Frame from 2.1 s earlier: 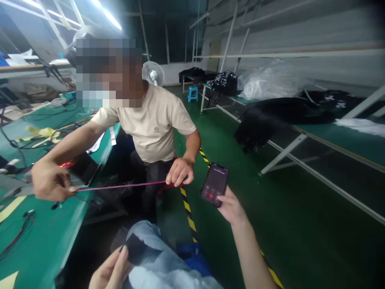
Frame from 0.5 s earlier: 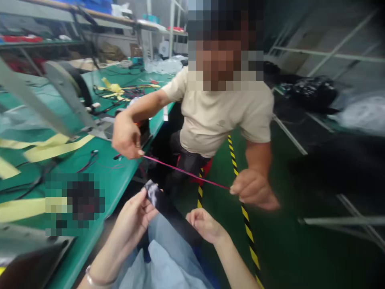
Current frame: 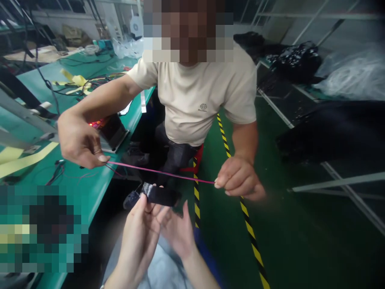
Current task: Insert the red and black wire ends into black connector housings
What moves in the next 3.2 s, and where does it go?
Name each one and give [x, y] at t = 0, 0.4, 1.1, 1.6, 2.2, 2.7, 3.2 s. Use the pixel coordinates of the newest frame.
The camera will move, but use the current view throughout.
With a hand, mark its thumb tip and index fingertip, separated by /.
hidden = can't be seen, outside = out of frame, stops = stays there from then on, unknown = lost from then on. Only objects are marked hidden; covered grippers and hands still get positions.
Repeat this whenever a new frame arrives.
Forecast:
black tape strip: [160, 195] [167, 191] [168, 181] [171, 177] stops
left hand: [148, 197]/[154, 189] [130, 192]/[137, 182] [131, 178]/[137, 168] [132, 175]/[137, 168] stops

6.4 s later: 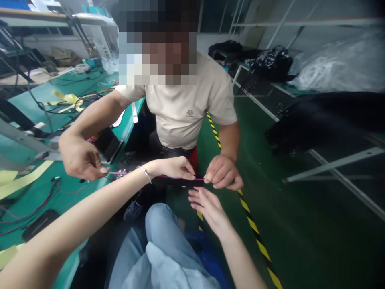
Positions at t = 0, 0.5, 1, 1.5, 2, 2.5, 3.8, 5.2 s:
black tape strip: [162, 181] [161, 183] [158, 186] [182, 183] [178, 183] [183, 185] [170, 188] [153, 191]
left hand: [196, 180]/[196, 182] [203, 177]/[212, 182] [204, 190]/[201, 190] [194, 185]/[197, 180] [178, 183]/[181, 179] [178, 187]/[181, 183] [162, 191]/[164, 189] [139, 190]/[147, 187]
right hand: [199, 190]/[197, 193] [203, 182]/[203, 180] [206, 185]/[205, 183] [203, 186]/[201, 182] [203, 184]/[203, 184] [188, 184]/[187, 185] [173, 189]/[173, 194] [161, 188]/[157, 187]

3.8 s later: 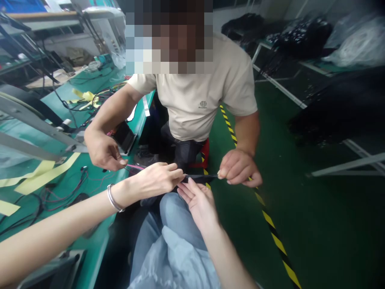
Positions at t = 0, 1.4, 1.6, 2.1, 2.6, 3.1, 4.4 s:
black tape strip: [185, 177] [169, 180] [164, 175] [174, 175] [173, 175] [171, 174] [164, 177]
left hand: [178, 180]/[180, 178] [157, 178]/[163, 176] [148, 172]/[157, 172] [149, 178]/[156, 175] [138, 170]/[150, 166] [140, 168]/[146, 168] [129, 185]/[129, 155]
right hand: [189, 178]/[188, 184] [176, 178]/[173, 176] [171, 176]/[169, 175] [169, 175]/[168, 174] [173, 175]/[171, 175] [175, 174]/[169, 171] [148, 172]/[142, 172]

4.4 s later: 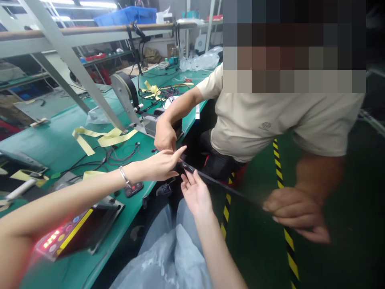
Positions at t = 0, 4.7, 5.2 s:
black tape strip: [211, 181] [228, 172] [217, 178]
left hand: [178, 173]/[189, 148] [212, 151]/[213, 166] [207, 171]/[204, 175]

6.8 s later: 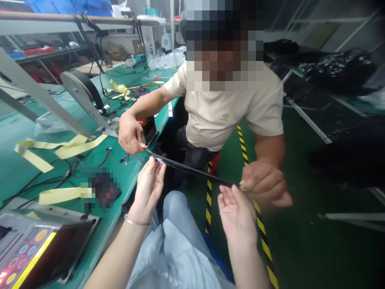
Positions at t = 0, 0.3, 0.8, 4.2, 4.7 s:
black tape strip: [191, 170] [192, 165] [193, 166] [182, 163] [177, 165]
left hand: [152, 158]/[154, 157] [156, 148]/[151, 147] [169, 161]/[169, 156] unknown
right hand: [231, 186]/[234, 189] [231, 183]/[234, 186] [231, 182]/[233, 184] [186, 163]/[188, 172] [195, 174]/[202, 179]

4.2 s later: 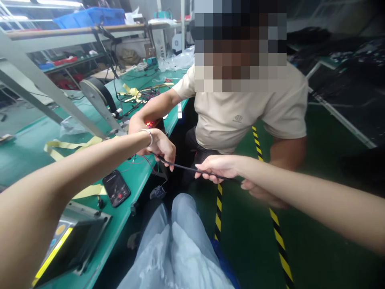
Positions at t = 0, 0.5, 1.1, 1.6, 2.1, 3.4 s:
black tape strip: [189, 169] [184, 171] [197, 168] [210, 173] [196, 166] [198, 168]
right hand: [194, 168]/[197, 178] [203, 181]/[211, 187] [234, 182]/[232, 178] unknown

